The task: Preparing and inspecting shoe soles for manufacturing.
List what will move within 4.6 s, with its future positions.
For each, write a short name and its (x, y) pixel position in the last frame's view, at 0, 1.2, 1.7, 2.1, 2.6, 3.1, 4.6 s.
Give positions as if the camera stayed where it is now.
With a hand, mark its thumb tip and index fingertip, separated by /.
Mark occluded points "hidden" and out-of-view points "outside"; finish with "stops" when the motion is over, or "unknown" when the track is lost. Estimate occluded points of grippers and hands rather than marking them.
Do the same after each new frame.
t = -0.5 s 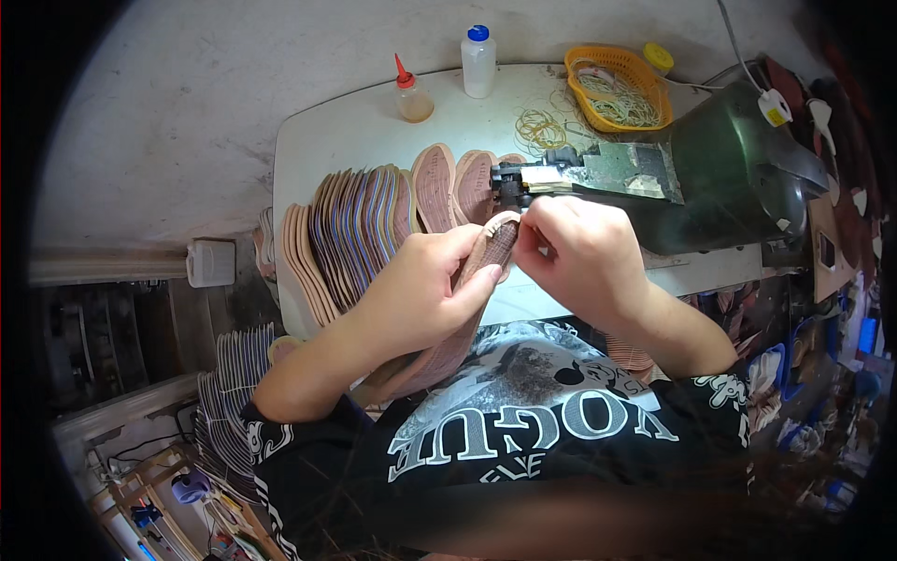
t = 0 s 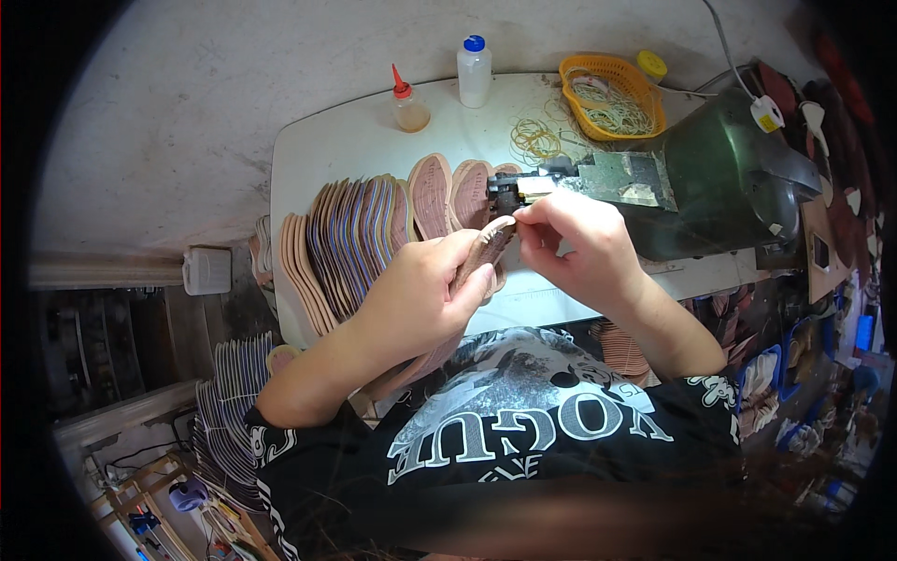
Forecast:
pinkish-brown shoe insole with tan edging: (457, 306) (463, 211) (462, 229) (470, 241) (465, 231) (469, 300) (368, 235)
left hand: (491, 275)/(489, 262) (515, 197)/(480, 197) (518, 206)/(485, 212) (522, 204)/(499, 220) (484, 196)/(485, 222) (478, 270)/(496, 296) (433, 281)/(377, 171)
right hand: (524, 239)/(535, 226) (541, 206)/(520, 222) (547, 202)/(528, 222) (549, 192)/(528, 213) (501, 220)/(493, 240) (500, 302)/(489, 309) (435, 214)/(412, 176)

